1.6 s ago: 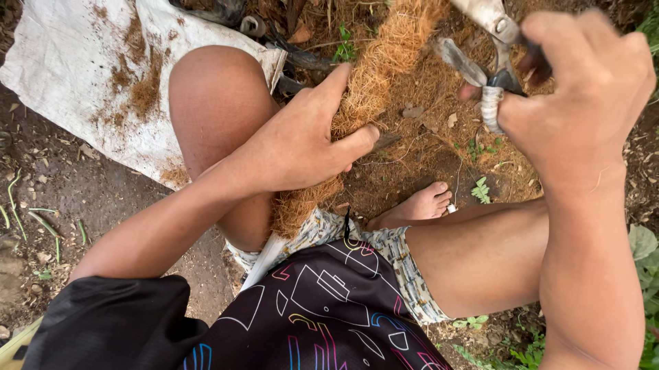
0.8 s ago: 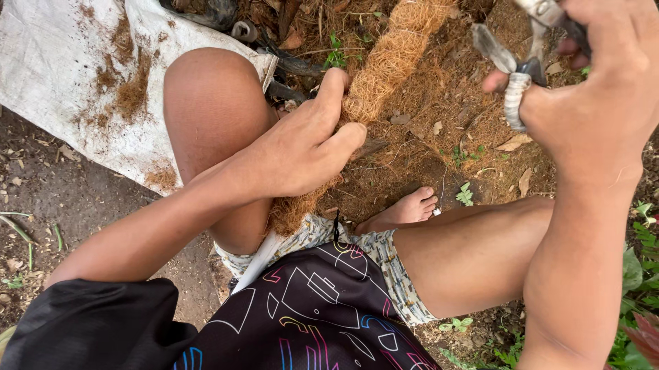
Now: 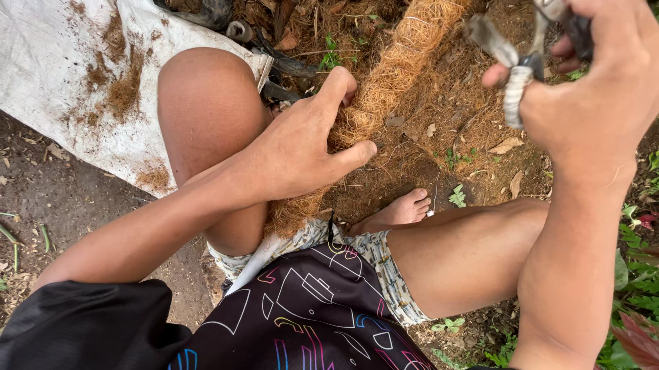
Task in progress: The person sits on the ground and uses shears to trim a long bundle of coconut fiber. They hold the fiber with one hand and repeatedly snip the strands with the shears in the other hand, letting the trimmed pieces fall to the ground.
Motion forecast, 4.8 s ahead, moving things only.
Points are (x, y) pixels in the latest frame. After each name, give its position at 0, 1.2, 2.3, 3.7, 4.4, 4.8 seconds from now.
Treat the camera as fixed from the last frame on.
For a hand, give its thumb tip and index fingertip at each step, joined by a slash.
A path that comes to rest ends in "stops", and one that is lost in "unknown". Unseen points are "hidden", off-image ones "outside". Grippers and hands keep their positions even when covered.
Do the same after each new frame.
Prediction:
coconut fiber wrapped pole: (375, 98) (374, 96) (363, 97) stops
metal shears with cloth-wrapped handle: (546, 12) (527, 12) (510, 24) (479, 44) (488, 41) (490, 47)
left hand: (369, 148)/(351, 94) (369, 151)/(351, 92) (367, 154)/(334, 100) (353, 131)/(338, 86) (361, 133)/(341, 79) (366, 140)/(338, 90)
right hand: (506, 72)/(549, 36) (487, 74)/(543, 29) (496, 78)/(546, 46) (505, 88)/(511, 70) (478, 88)/(514, 56) (472, 81)/(508, 59)

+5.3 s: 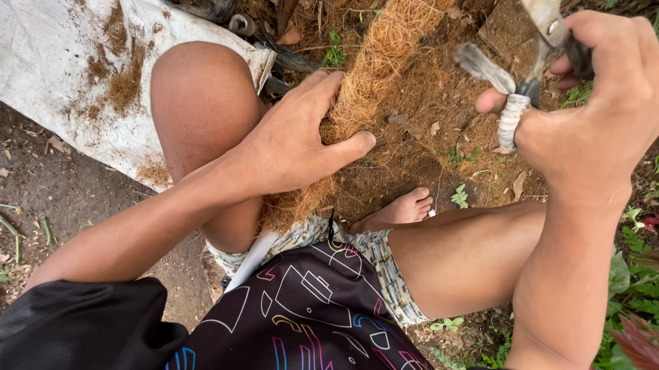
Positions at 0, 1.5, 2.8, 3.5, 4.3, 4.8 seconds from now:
metal shears with cloth-wrapped handle: (552, 31) (526, 24) (548, 11) (557, 22) (533, 20) (528, 15)
left hand: (372, 139)/(364, 81) (364, 148)/(342, 85) (361, 167)/(334, 109) (361, 166)/(333, 100) (357, 167)/(335, 102) (355, 165)/(333, 104)
right hand: (498, 109)/(563, 64) (505, 87)/(547, 59) (519, 80)/(569, 34) (525, 60)/(561, 15) (505, 59)/(551, 24) (492, 74)/(552, 22)

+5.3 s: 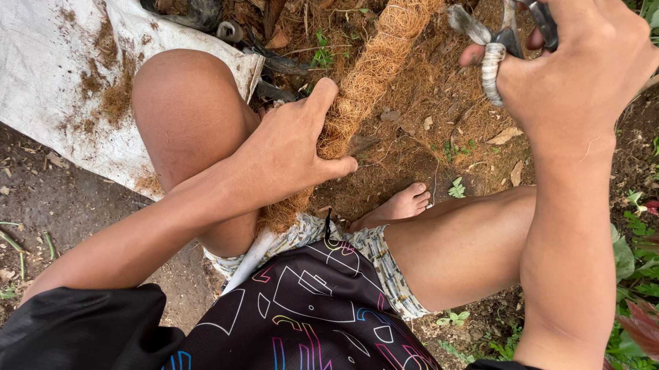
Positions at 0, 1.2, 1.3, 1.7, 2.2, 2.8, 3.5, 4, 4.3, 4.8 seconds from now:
coconut fiber wrapped pole: (356, 96) (355, 94) (355, 95) (361, 96) (349, 107) (385, 76) (311, 65) (360, 120) (369, 124) (384, 123)
metal shears with cloth-wrapped handle: (512, 8) (512, 4) (516, 2) (576, 21) (571, 31) outside outside (500, 57) (512, 51) (476, 65)
left hand: (350, 165)/(328, 106) (349, 161)/(326, 102) (349, 161)/(327, 99) (359, 159)/(334, 95) (319, 159)/(343, 108) (356, 133)/(366, 121) (287, 76)/(331, 90) (313, 139)/(372, 142) (303, 167)/(342, 124) (337, 177)/(353, 143)
right hand: (484, 59)/(530, 10) (485, 57)/(532, 3) (491, 49)/(529, 7) (528, 63)/outside (526, 71)/(552, 27) outside outside (470, 109)/(499, 54) (482, 105)/(513, 50) (459, 116)/(486, 60)

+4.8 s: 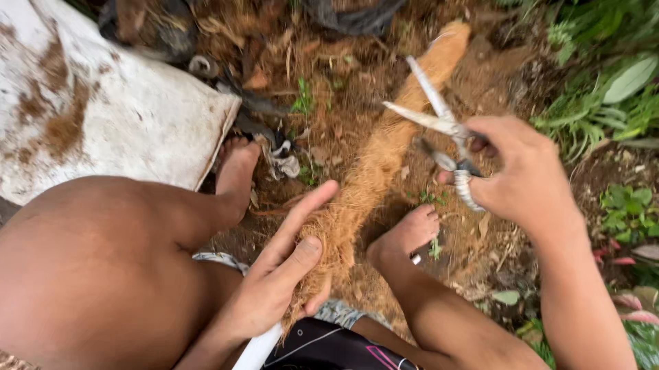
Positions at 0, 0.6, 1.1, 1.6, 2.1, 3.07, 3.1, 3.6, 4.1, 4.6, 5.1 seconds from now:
coconut fiber wrapped pole: (366, 185) (303, 156) (338, 175) (338, 169) (336, 170) (329, 167) (329, 166) (332, 165) (329, 161) (329, 161) (335, 170)
metal shears with cloth-wrapped handle: (456, 129) (404, 100) (422, 125) (415, 131) (416, 135) (426, 125) (428, 123) (443, 116) (455, 147) (438, 154) (433, 155)
left hand: (314, 242)/(332, 200) (284, 251)/(277, 179) (306, 283)/(296, 210) (303, 280)/(297, 210) (300, 281)/(293, 212) (294, 275)/(290, 211) (294, 274)/(290, 210) (295, 276)/(287, 211) (288, 276)/(282, 212) (284, 274)/(281, 210) (301, 280)/(294, 211)
right hand: (438, 177)/(465, 126) (386, 146)/(409, 96) (420, 157)/(440, 118) (435, 157)/(425, 128) (415, 171)/(431, 135) (406, 168)/(436, 122) (407, 165)/(439, 118) (426, 162)/(449, 117) (454, 210)/(442, 159) (460, 214)/(437, 178) (456, 203)/(440, 176)

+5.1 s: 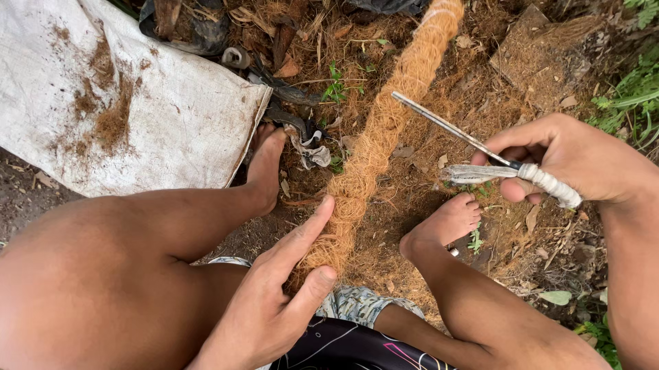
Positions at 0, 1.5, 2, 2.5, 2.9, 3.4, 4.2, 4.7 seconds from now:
coconut fiber wrapped pole: (368, 159) outside (229, 54) outside outside (170, 11) (205, 182) (241, 230)
metal shears with cloth-wrapped handle: (474, 143) outside (530, 91) (515, 117) (449, 152) (532, 126) (513, 142) (507, 141)
left hand: (332, 272)/(325, 202) (46, 41)/outside (463, 8)/(470, 19) outside outside (391, 11)/outside (446, 112)/(434, 76) (452, 137)/(446, 111)
right hand: (499, 195)/(482, 166) (514, 15)/outside (455, 56)/(495, 11) (437, 170)/(465, 112) (414, 223)/(425, 160) (430, 181)/(502, 145) (445, 188)/(524, 163) (444, 184)/(520, 157)

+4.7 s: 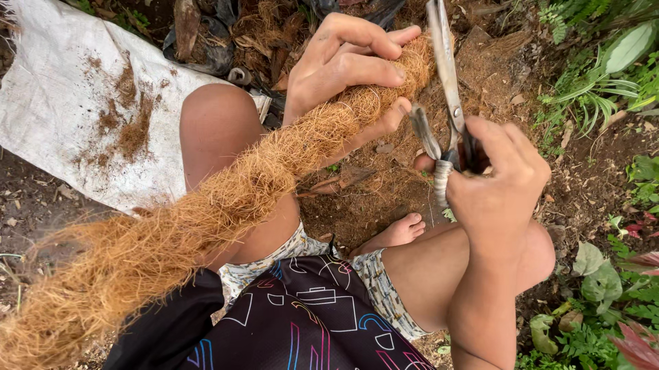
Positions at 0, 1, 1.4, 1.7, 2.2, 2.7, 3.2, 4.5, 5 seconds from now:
coconut fiber wrapped pole: (257, 180) (271, 196) (229, 127) (221, 125) (212, 83) (218, 80) (216, 79) (218, 68) (214, 78)
metal shears with cloth-wrapped handle: (456, 113) (459, 114) (447, 113) (473, 109) (426, 110) (427, 111) (429, 112) (424, 107) (423, 101)
left hand: (409, 101)/(399, 77) (412, 129)/(416, 110) (399, 94)/(384, 69) (392, 94)/(378, 69) (360, 64)/(338, 42) (363, 60)/(344, 47) (360, 62)/(340, 47) (353, 51)/(337, 41) (355, 53)/(334, 44)
right hand: (415, 153)/(467, 124) (419, 147)/(467, 126) (412, 144)/(456, 129) (423, 156)/(460, 124) (397, 182)/(404, 136) (391, 169)/(408, 129) (400, 173)/(407, 130) (389, 165)/(404, 128) (387, 156)/(403, 126)

